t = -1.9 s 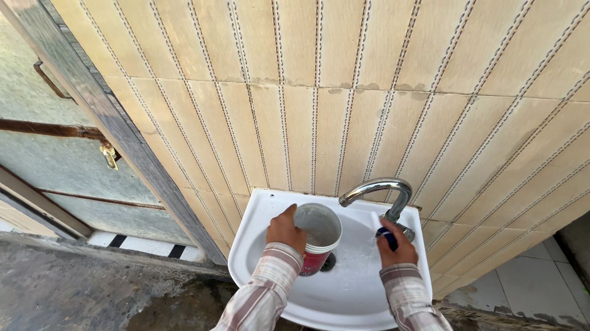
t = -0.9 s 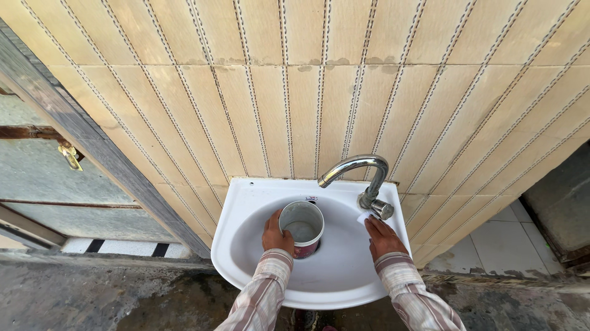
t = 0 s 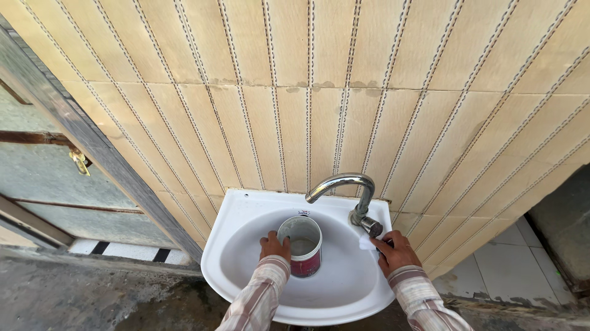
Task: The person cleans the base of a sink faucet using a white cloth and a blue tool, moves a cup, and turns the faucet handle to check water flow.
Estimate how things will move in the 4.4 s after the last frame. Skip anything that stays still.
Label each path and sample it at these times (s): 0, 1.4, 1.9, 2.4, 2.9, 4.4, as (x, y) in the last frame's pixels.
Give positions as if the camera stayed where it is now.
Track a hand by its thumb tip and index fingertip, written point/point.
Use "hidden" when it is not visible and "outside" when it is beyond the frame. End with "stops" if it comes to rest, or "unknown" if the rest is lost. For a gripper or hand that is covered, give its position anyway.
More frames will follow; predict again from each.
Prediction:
small red and white plastic cup: (301, 245) (323, 247) stops
blue-handled brush with white head: (376, 243) (382, 197) (381, 202) (385, 202) (392, 207) (355, 226)
left hand: (284, 237)/(275, 231) (348, 147)/(349, 165) stops
right hand: (383, 257)/(372, 241) (380, 202)/(378, 191) (377, 205)/(376, 195) (385, 205)/(384, 194) (395, 203)/(391, 197) (346, 238)/(361, 228)

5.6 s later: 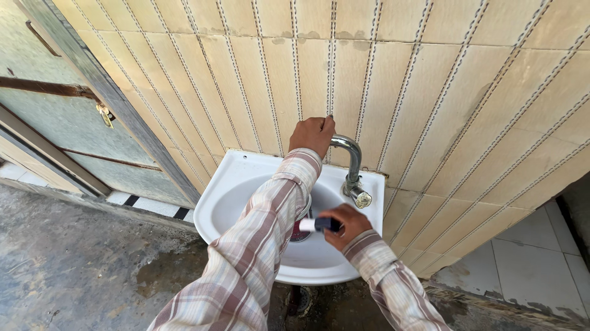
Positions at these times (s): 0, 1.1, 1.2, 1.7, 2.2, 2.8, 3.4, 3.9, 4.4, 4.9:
blue-handled brush with white head: (319, 224) (375, 157) (374, 183) (381, 177) (369, 191) (376, 177) (367, 172) (374, 174) (383, 160) (372, 174)
right hand: (324, 232)/(320, 217) (388, 159)/(387, 151) (380, 177)/(381, 170) (374, 180)/(388, 173) (367, 192)/(363, 183) (373, 177)/(373, 167) (372, 170)/(370, 165) (374, 172)/(373, 166) (378, 157)/(376, 152) (373, 168)/(372, 165)

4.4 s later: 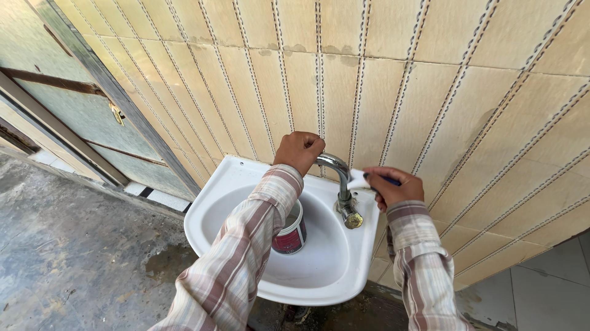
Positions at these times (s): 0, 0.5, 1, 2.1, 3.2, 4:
blue-handled brush with white head: (372, 179) (362, 192) (361, 198) (359, 193) (358, 193) (361, 207)
right hand: (367, 176)/(365, 170) (364, 186)/(363, 181) (362, 194)/(361, 189) (356, 192)/(356, 185) (362, 187)/(358, 182) (359, 201)/(358, 197)

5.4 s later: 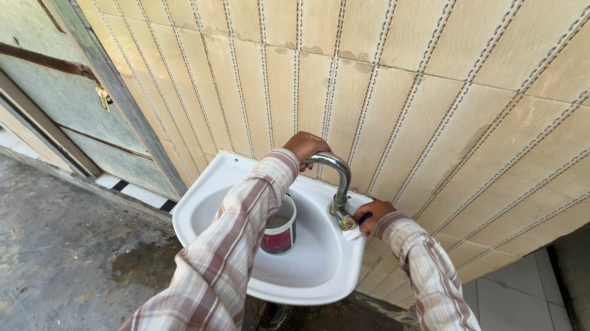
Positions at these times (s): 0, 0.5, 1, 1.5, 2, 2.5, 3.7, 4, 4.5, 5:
blue-handled brush with white head: (360, 223) (361, 216) (364, 214) (361, 213) (361, 212) (359, 206) (356, 213) (363, 210) (302, 219) (269, 227)
left hand: (325, 149)/(330, 157) (325, 148)/(329, 156) (324, 146)/(329, 154) (324, 148)/(329, 156) (326, 147)/(330, 155) (325, 147)/(329, 156) (315, 140)/(324, 154) (311, 143)/(320, 157) (296, 145)/(306, 161) (260, 221)/(257, 209)
right hand: (364, 229)/(355, 219) (361, 228)/(353, 215) (360, 224)/(359, 209) (357, 226)/(353, 212) (357, 224)/(352, 211) (355, 214)/(355, 200) (357, 224)/(349, 207) (362, 220)/(358, 204) (302, 228)/(292, 212) (270, 230)/(272, 220)

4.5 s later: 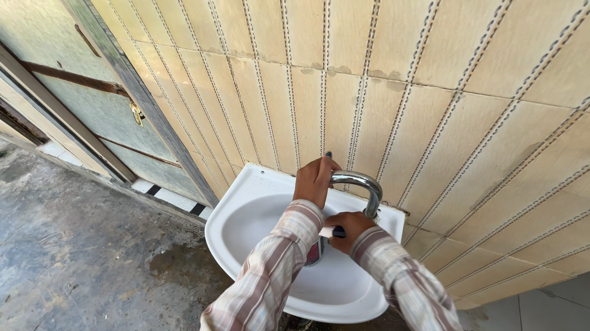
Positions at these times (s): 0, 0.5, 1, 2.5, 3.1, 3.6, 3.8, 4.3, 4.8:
small red and white plastic cup: (314, 251) (298, 232) (319, 239) stops
blue-handled brush with white head: (333, 232) (297, 236) hidden (393, 216) (384, 213) (385, 218) (388, 214) (385, 217) (382, 218)
left hand: (326, 156)/(337, 172) (287, 230)/(283, 216) (314, 243)/(317, 227) (334, 149)/(345, 147) (361, 156)/(368, 170) (363, 161)/(369, 172) stops
right hand: (333, 241)/(322, 224) (298, 240)/(300, 229) (306, 260)/(308, 251) (390, 225)/(387, 207) (380, 221)/(378, 209) (389, 229)/(382, 219) (387, 223)/(381, 205) (384, 225)/(386, 213) (380, 220)/(376, 210)

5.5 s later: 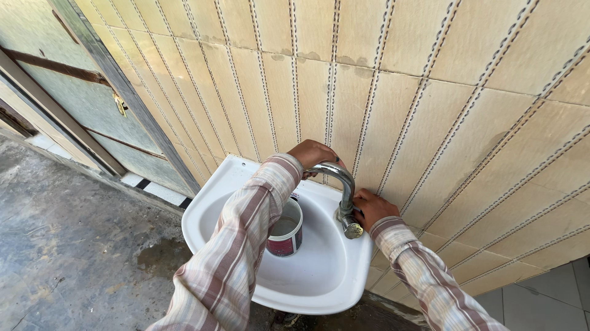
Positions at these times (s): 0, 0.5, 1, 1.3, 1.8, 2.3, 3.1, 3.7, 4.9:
right hand: (355, 215)/(352, 205) (361, 217)/(355, 209) (362, 216)/(354, 207) (356, 215)/(356, 198) (363, 222)/(363, 215) (366, 226)/(363, 217) (362, 215)/(355, 205) (359, 218)/(355, 207) (359, 216)/(358, 192)

